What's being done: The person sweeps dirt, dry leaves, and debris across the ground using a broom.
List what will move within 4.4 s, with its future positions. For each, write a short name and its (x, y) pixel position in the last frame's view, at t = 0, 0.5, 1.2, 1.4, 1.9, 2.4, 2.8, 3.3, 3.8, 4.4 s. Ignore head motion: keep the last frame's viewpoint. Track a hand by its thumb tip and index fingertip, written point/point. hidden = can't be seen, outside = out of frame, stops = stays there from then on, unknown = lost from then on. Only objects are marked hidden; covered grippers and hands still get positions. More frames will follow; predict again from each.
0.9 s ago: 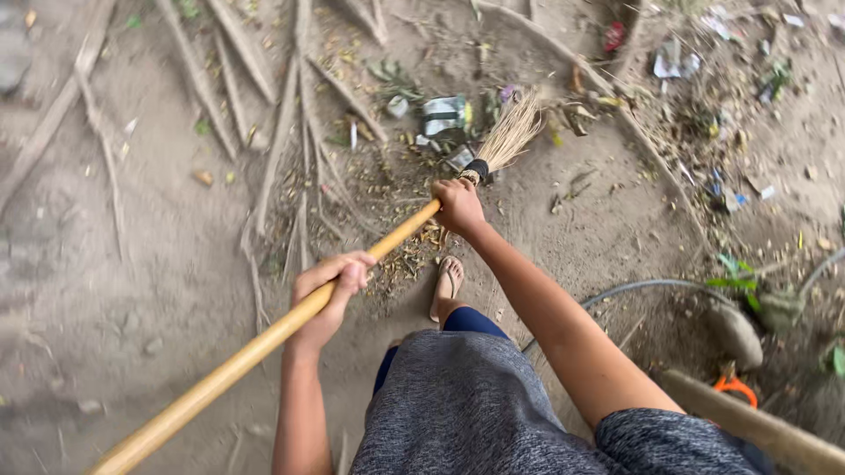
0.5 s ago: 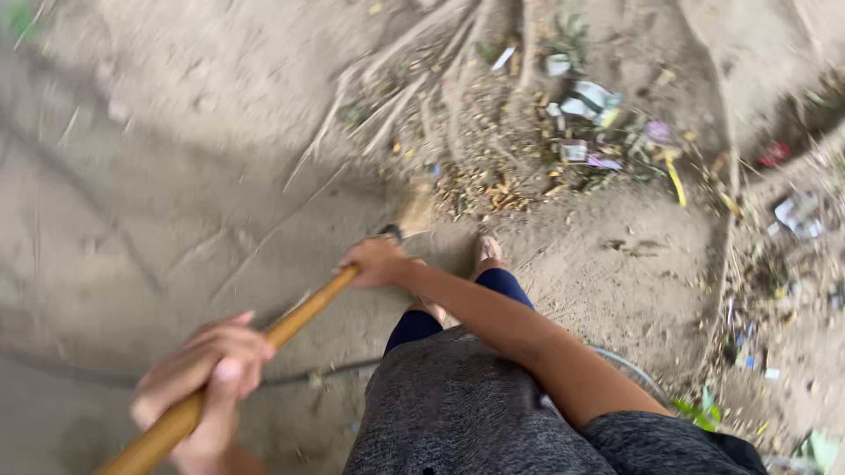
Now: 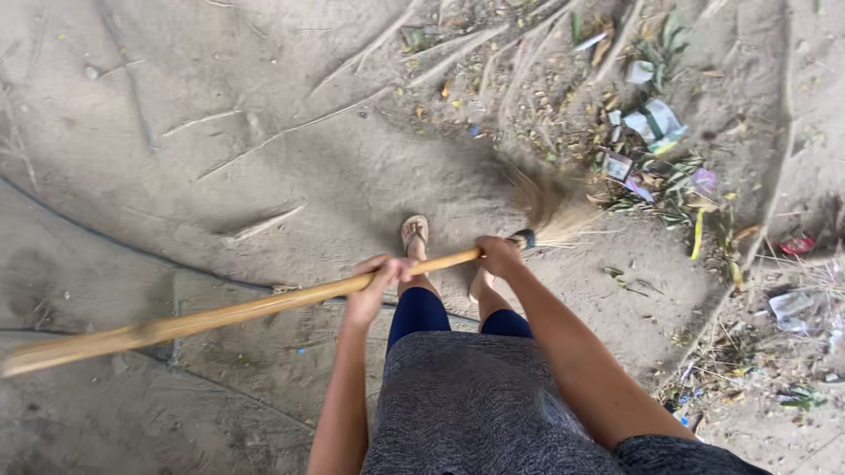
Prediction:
straw broom with long wooden handle: (346, 286) (402, 321) (396, 295) (371, 287) (282, 197) (264, 151) (277, 180) (348, 182) (308, 138) (295, 167)
left hand: (398, 260)/(405, 269) (408, 359)/(412, 372) (463, 288)/(466, 303) (350, 308)/(360, 310) (289, 164)/(293, 173) (209, 114)/(225, 141) (170, 143)/(194, 178) (347, 137)/(347, 164) (261, 103)/(279, 140) (204, 105)/(232, 139)
right hand: (481, 259)/(477, 250) (419, 271)/(434, 278) (527, 275)/(528, 268) (417, 249)/(426, 250) (398, 192)/(397, 185) (301, 132)/(318, 138) (359, 174)/(354, 171) (455, 201)/(462, 198) (324, 128)/(344, 138) (384, 167)/(382, 170)

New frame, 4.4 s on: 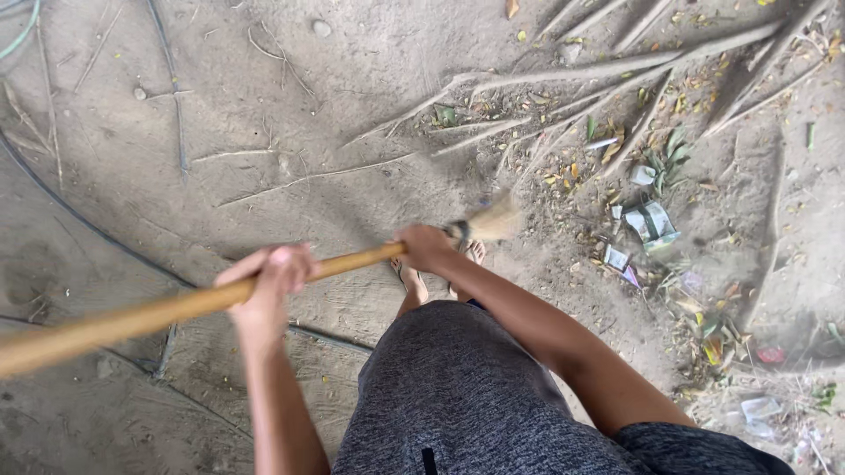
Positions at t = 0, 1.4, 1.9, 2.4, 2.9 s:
straw broom with long wooden handle: (333, 265) (307, 148) (294, 64) (350, 132) (386, 84)
left hand: (281, 249)/(297, 273) (219, 105)/(235, 139) outside/(242, 15) (326, 83)/(325, 101) (355, 9)/(361, 39)
right hand: (405, 253)/(403, 255) (386, 151)/(381, 149) (380, 98)/(378, 93) (463, 152)/(469, 148) (440, 107)/(433, 101)

